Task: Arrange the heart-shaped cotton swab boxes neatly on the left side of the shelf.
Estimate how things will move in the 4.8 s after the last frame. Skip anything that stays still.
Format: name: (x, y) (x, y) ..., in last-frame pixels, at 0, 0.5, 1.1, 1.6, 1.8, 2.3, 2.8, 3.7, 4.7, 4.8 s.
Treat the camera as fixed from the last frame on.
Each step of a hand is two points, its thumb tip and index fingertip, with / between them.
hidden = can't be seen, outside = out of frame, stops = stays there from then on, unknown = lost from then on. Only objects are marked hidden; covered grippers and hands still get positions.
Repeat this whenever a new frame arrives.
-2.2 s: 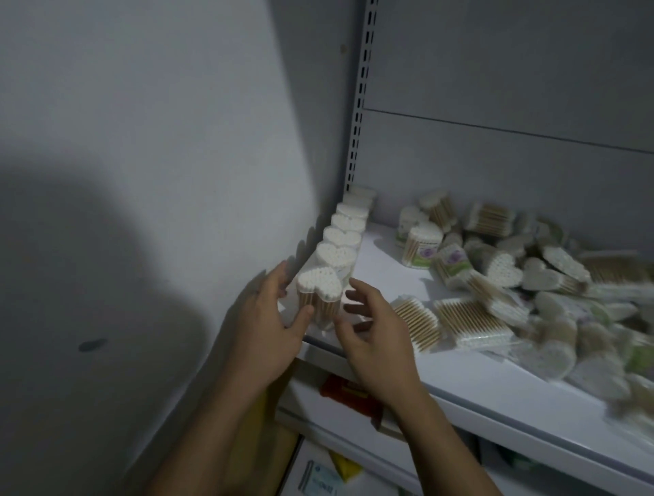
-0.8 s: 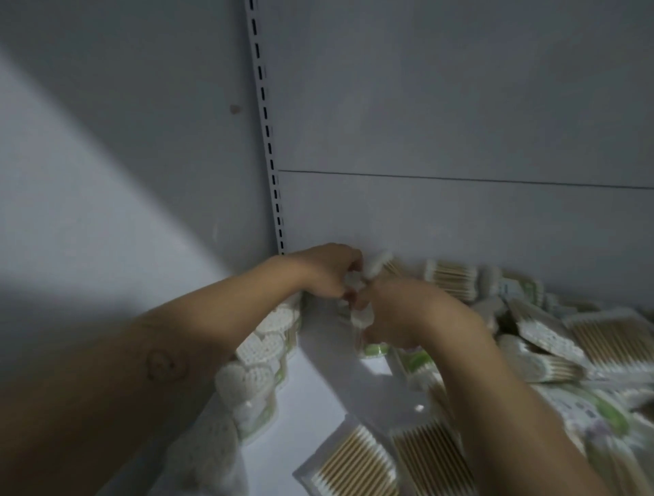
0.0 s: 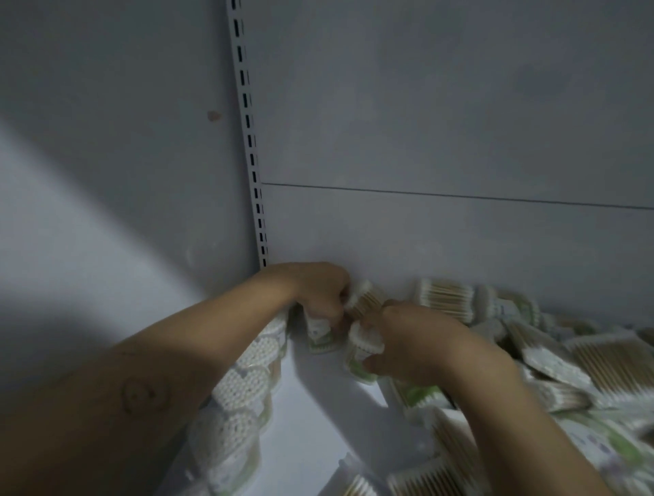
heart-shaped cotton swab box: (323, 327) (324, 326) (324, 327) (316, 328) (313, 328) (325, 299) (320, 306) stops
heart-shaped cotton swab box: (364, 352) (366, 351) (368, 353) (368, 354) (370, 355) (365, 351) (363, 353) (341, 365) (329, 370) (328, 367)
heart-shaped cotton swab box: (365, 300) (365, 300) (365, 300) (365, 300) (365, 300) (365, 300) (365, 300) hidden (376, 328) (377, 329)
left hand: (340, 330)/(335, 313) (357, 295)/(362, 287) (327, 324)/(338, 295) (327, 318)/(336, 289) (330, 317)/(338, 288) (332, 291)/(344, 265) (325, 297)/(329, 278) (323, 350)/(332, 309) (340, 365)/(346, 344) (339, 370)/(344, 340)
right hand: (359, 358)/(357, 323) (363, 355)/(364, 327) (363, 358)/(361, 328) (363, 363)/(363, 326) (364, 363)/(363, 326) (360, 363)/(360, 334) (357, 362)/(360, 330) (365, 369)/(334, 323) (368, 331)/(372, 309) (367, 330)/(373, 314)

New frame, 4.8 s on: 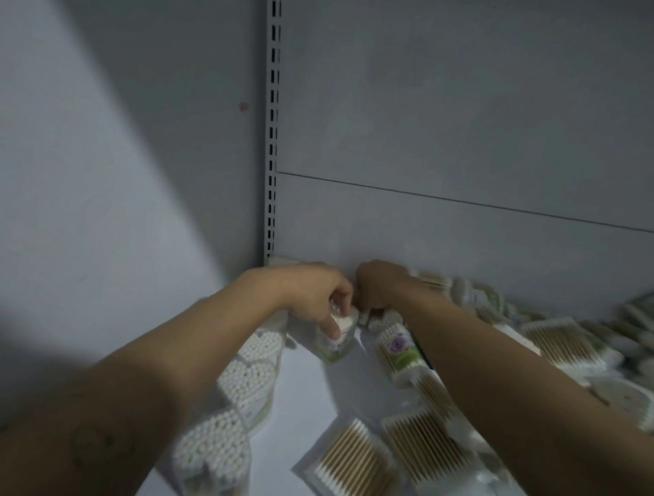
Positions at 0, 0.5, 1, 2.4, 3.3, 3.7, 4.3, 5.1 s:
heart-shaped cotton swab box: (335, 330) (348, 321) (394, 284) (319, 298) (329, 299) stops
heart-shaped cotton swab box: (370, 310) (442, 259) (385, 351) stops
heart-shaped cotton swab box: (400, 351) (400, 351) (400, 351) (400, 351) (404, 346) (372, 301) (374, 289) (317, 310)
left hand: (342, 335)/(346, 313) (351, 328)/(359, 296) (392, 277)/(391, 255) (314, 305)/(317, 278) (410, 387)/(401, 332) (389, 338)/(364, 266) (369, 276)/(354, 256) (320, 316)/(317, 280)
right hand: (361, 310)/(367, 297) (454, 252)/(461, 242) (435, 273)/(447, 237) (375, 318)/(370, 281) (417, 327)/(417, 326) (410, 299)/(404, 277) (369, 316)/(386, 278) (359, 331)/(364, 276)

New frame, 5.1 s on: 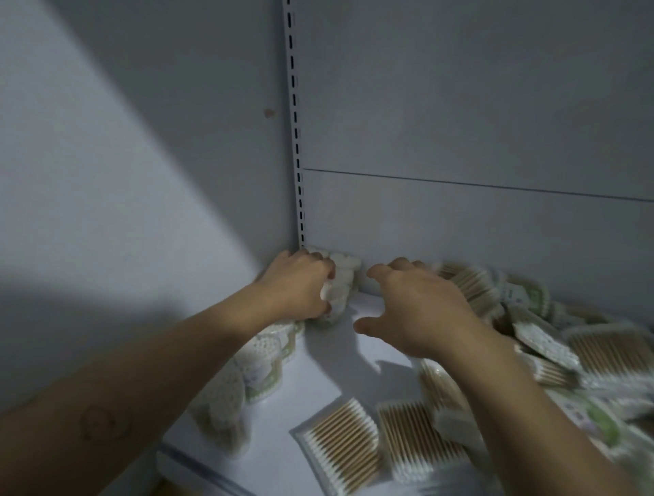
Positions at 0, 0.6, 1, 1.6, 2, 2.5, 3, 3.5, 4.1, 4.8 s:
heart-shaped cotton swab box: (462, 351) (462, 351) (462, 351) (447, 339) (380, 331) (362, 318) (321, 315) stops
left hand: (331, 302)/(334, 268) (341, 306)/(339, 272) (442, 355)/(428, 323) (408, 343)/(413, 329) (379, 358)/(354, 303) (355, 354)/(345, 332) (339, 358)/(332, 338) (349, 350)/(331, 311) (349, 361)/(336, 333) (285, 355)/(284, 328)
right hand: (348, 314)/(365, 264) (384, 313)/(389, 259) (456, 329)/(442, 278) (434, 340)/(435, 313) (377, 301)/(387, 308) (355, 319)/(354, 285) (315, 330)/(313, 300) (359, 304)/(323, 293) (389, 304)/(362, 278) (369, 329)/(350, 292)

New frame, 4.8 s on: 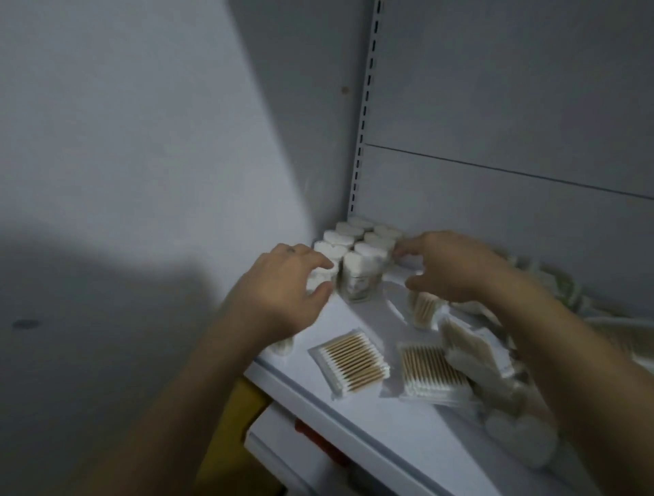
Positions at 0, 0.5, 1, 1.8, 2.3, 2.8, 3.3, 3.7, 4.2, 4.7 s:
heart-shaped cotton swab box: (425, 306) (423, 305) (372, 244) (347, 229) (355, 296) (342, 293) (339, 289) (343, 287) stops
flat bag of cotton swabs: (350, 362) (350, 362) (350, 362) (350, 362) (350, 362) (350, 362) (350, 362) (350, 362) (350, 362) (370, 362)
flat bag of cotton swabs: (472, 353) (472, 353) (472, 353) (472, 353) (472, 353) (472, 353) (472, 353) (472, 353) (472, 353) (466, 337)
left hand: (334, 279)/(333, 263) (397, 275)/(403, 254) (366, 266)/(368, 215) (357, 230)/(362, 190) (335, 242)/(356, 247) (325, 254)/(352, 262) (325, 253)/(352, 260) (352, 256)/(374, 248) (420, 306)/(439, 280) (388, 369)/(391, 336)
right hand: (402, 278)/(390, 249) (420, 309)/(410, 266) (374, 208)/(390, 248) (339, 228)/(352, 162) (342, 295)/(357, 266) (329, 294)/(347, 267) (325, 291)/(340, 249) (371, 298)/(395, 259) (445, 344)/(465, 303) (420, 399)/(424, 331)

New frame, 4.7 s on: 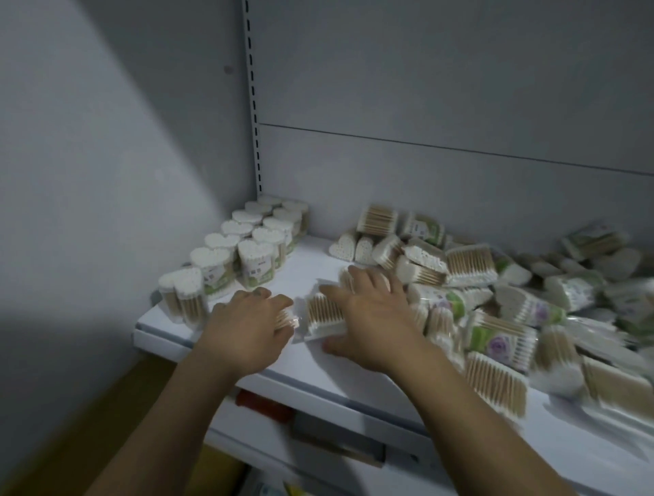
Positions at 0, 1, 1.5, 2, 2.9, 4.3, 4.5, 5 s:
heart-shaped cotton swab box: (377, 221) (371, 217) (358, 196) (311, 228) (232, 291) (231, 285) (236, 280) (241, 277)
heart-shaped cotton swab box: (184, 296) (184, 296) (184, 296) (184, 296) (189, 290) (194, 299) (197, 298) (181, 296)
flat bag of cotton swabs: (285, 319) hidden hidden hidden (313, 278) stops
flat bag of cotton swabs: (327, 312) (355, 297) stops
flat bag of cotton swabs: (358, 280) (388, 286) stops
left hand: (293, 317)/(297, 291) (335, 255)/(339, 249) (337, 235)/(313, 183) (303, 248)/(299, 216) (198, 286)/(197, 274) (199, 257)/(215, 247) (193, 253)/(212, 250) (159, 285)/(192, 264)
right hand: (320, 334)/(320, 280) (364, 227)/(371, 200) (343, 201)/(365, 180) (304, 239)/(314, 203) (231, 303)/(230, 262) (232, 292)/(231, 274) (240, 281)/(238, 267) (234, 290)/(239, 248)

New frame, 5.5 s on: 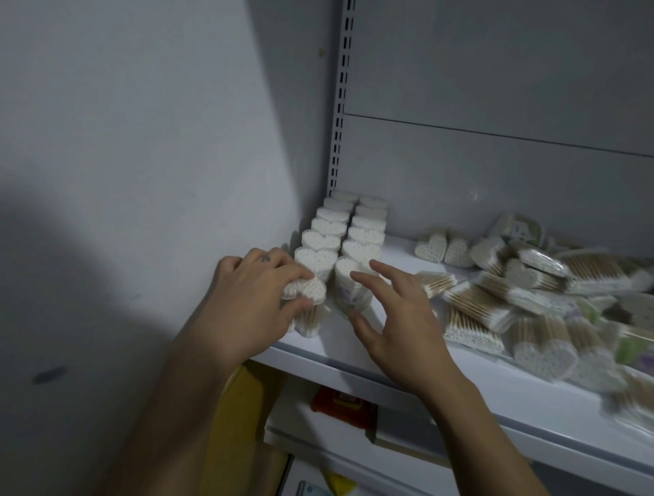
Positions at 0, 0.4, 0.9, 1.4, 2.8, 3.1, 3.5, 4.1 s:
heart-shaped cotton swab box: (544, 347) (544, 347) (544, 347) (602, 359) (423, 323) (363, 319) (344, 315) (351, 314)
heart-shaped cotton swab box: (305, 303) (319, 292) (305, 301) (305, 301) (305, 301) (305, 301) (305, 301) hidden
left hand: (313, 293)/(316, 267) (346, 295)/(344, 265) (527, 331)/(520, 289) (615, 390)/(599, 353) (420, 327)/(413, 301) (324, 309)/(315, 280) (311, 308)/(311, 288) (362, 257)/(365, 238)
right hand: (352, 314)/(352, 275) (403, 322)/(406, 279) (564, 342)/(566, 305) (639, 408)/(640, 366) (415, 356)/(420, 293) (362, 344)/(373, 283) (344, 337)/(359, 285) (379, 294)/(408, 242)

